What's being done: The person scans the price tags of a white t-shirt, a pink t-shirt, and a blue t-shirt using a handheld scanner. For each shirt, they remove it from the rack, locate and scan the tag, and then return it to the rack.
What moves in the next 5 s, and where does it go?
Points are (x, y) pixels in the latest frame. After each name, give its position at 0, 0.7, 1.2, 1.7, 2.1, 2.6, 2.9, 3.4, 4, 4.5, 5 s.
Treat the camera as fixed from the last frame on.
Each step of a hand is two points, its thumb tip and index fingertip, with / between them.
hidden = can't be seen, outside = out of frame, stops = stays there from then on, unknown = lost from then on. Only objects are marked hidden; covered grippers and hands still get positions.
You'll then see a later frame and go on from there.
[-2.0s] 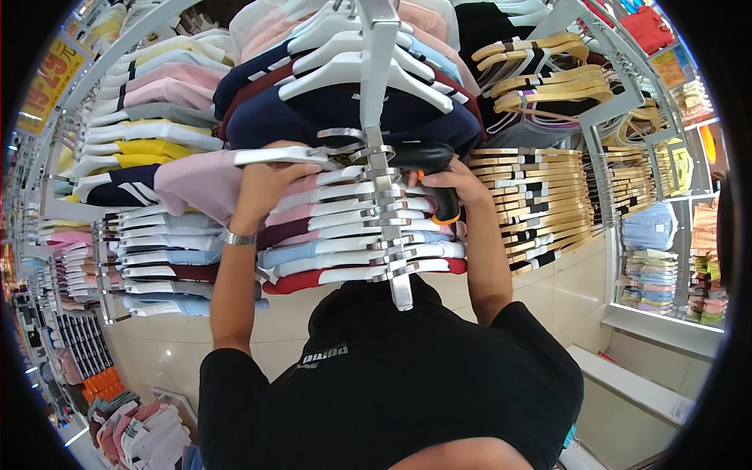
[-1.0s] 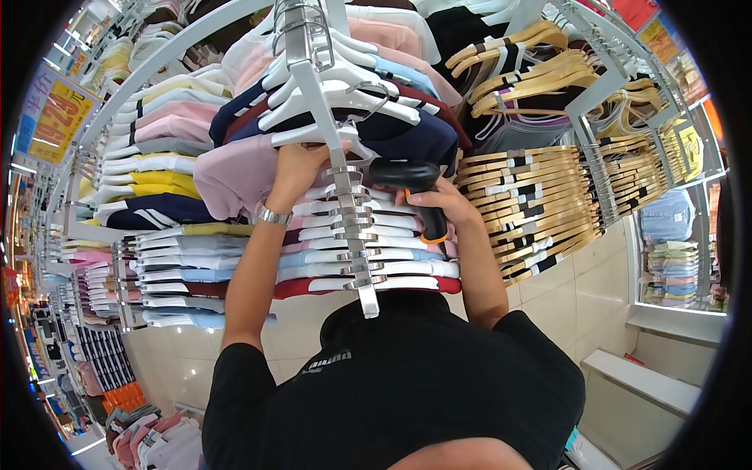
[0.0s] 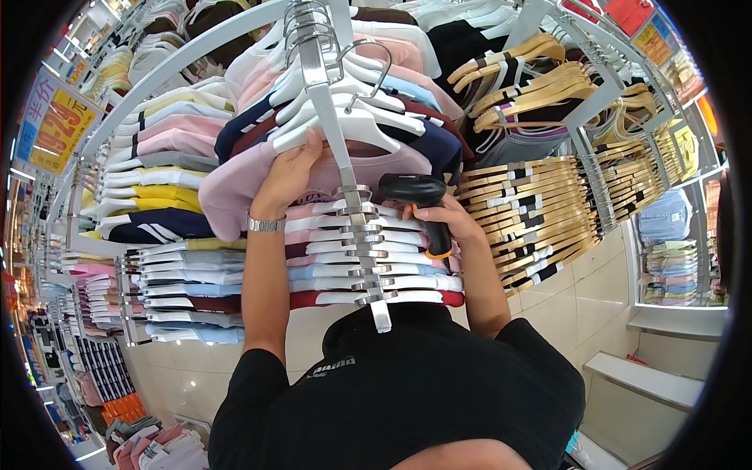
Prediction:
black and orange handheld barcode scanner: (418, 190) (448, 185) (486, 135) (450, 135) (445, 147) (447, 163) (452, 175) (460, 209) (450, 261) (479, 340) (461, 385)
navy t-shirt with yellow print on white hanger: (439, 153) (439, 153) (439, 153) (368, 130) (312, 117) (253, 108) (197, 231) (224, 295) (258, 359) (333, 423) (377, 424)
left hand: (315, 128)/(339, 133) (282, 121)/(331, 107) (286, 172)/(297, 170) (279, 130)/(289, 117) (277, 116)/(286, 110) (271, 133)/(278, 128) (218, 173)/(221, 168) (196, 275)/(201, 262) (220, 377)/(208, 359) (312, 459)/(287, 440) (367, 464)/(372, 442)
right hand: (420, 216)/(409, 209) (449, 218)/(430, 180) (466, 170)/(467, 135) (441, 172)/(448, 135) (443, 187)/(445, 147) (438, 200)/(444, 164) (439, 211)/(446, 183) (429, 234)/(438, 213) (422, 293)/(425, 266) (463, 368)/(461, 344) (457, 401)/(447, 372)

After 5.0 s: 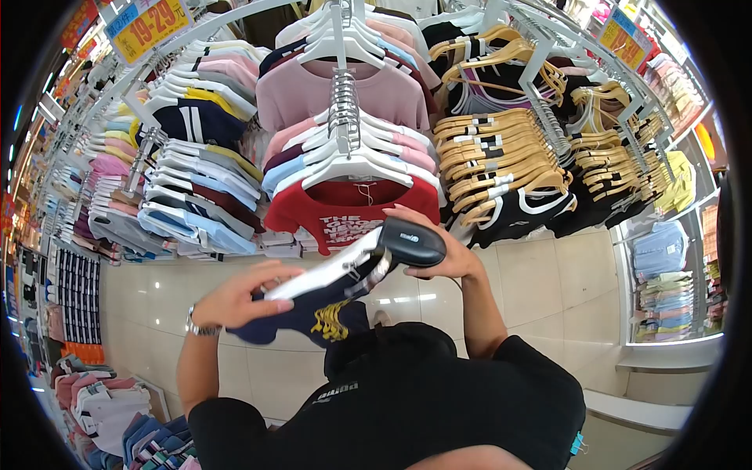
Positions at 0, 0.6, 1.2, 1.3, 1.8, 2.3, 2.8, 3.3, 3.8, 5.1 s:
black and orange handheld barcode scanner: (412, 243) (436, 215) (434, 220) (434, 220) (427, 215) (424, 208) (421, 213) (436, 225) (449, 242) (428, 295)
navy t-shirt with yellow print on white hanger: (320, 311) (351, 247) (353, 253) (353, 254) (348, 229) (348, 229) (348, 229) (348, 230) (344, 250) (355, 295)
left hand: (289, 309)/(303, 275) (304, 212)/(317, 202) (308, 216)/(316, 210) (303, 207)/(309, 203) (293, 49)/(294, 42) (335, 34)/(324, 30) (318, 42)/(312, 32) (302, 200)/(290, 181) (285, 247)/(280, 236) (344, 313)/(348, 299)
right hand: (410, 277)/(396, 214) (426, 245)/(424, 208) (426, 248)/(420, 223) (426, 247)/(421, 222) (420, 241)/(416, 219) (416, 233)/(415, 211) (413, 238)/(413, 211) (427, 246)/(423, 225) (443, 257)/(436, 241) (427, 314)/(412, 291)

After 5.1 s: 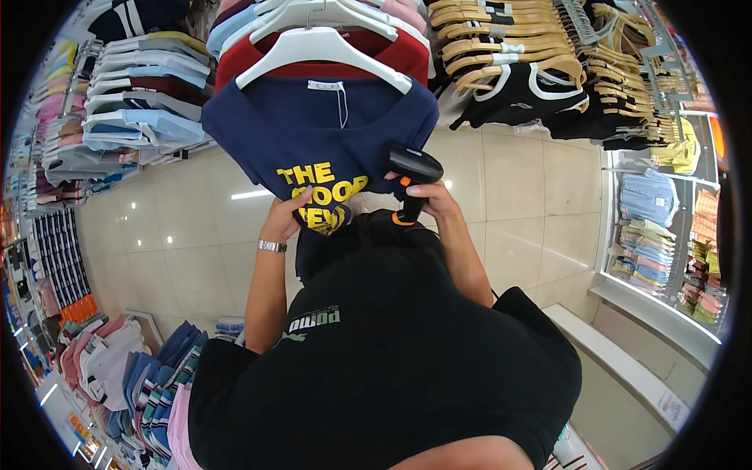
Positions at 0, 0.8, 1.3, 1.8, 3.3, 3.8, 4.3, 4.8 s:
black and orange handheld barcode scanner: (414, 168) (442, 136) (433, 145) (438, 163) (408, 232) (397, 241) (419, 237) (448, 221)
navy t-shirt with yellow print on white hanger: (323, 170) (328, 163) (330, 166) (328, 168) (331, 198) (338, 195) (332, 184) (337, 190)
left hand: (309, 191)/(314, 174) (243, 167)/(252, 161) (268, 176)/(277, 170) (328, 220)/(328, 204) (272, 248)/(288, 245) (293, 269)/(303, 259) (258, 257)/(273, 256) (235, 259)/(248, 253)
right hand: (412, 192)/(393, 163) (432, 155)/(426, 132) (425, 169)/(416, 149) (445, 176)/(428, 159) (402, 244)/(392, 231) (392, 258)/(383, 248) (414, 250)/(407, 244) (443, 232)/(434, 224)

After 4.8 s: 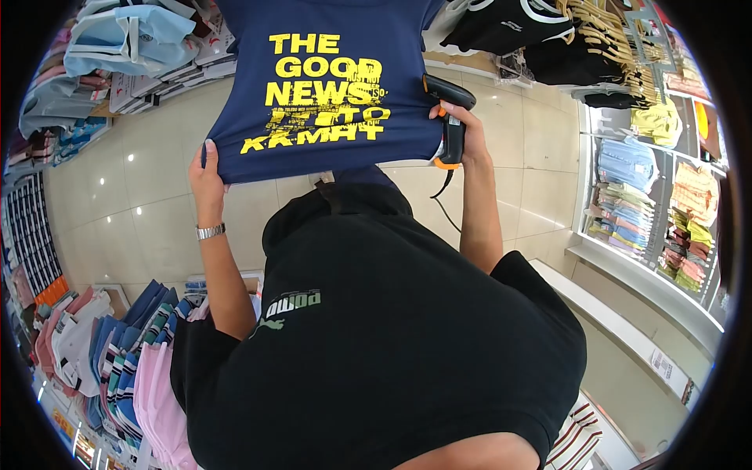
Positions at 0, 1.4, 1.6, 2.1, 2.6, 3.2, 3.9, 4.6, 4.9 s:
black and orange handheld barcode scanner: (450, 98) (378, 103) (377, 90) (382, 86) (396, 77) (387, 84) (418, 84) outside outside
navy t-shirt with yellow print on white hanger: (327, 80) (321, 47) (335, 26) (357, 15) (364, 20) (287, 64) (348, 135) (337, 30) outside
left hand: (208, 139)/(223, 141) (251, 110)/(240, 102) (252, 20)/(237, 5) outside (297, 1)/(285, 1) (369, 143)/(334, 86) (270, 82)/(262, 54) outside outside
right hand: (446, 106)/(434, 104) (373, 120)/(366, 114) (371, 106)/(366, 101) (376, 102)/(379, 102) (385, 91)/(404, 68) (373, 125)/(350, 74) (399, 131)/(381, 74) (458, 27)/outside outside

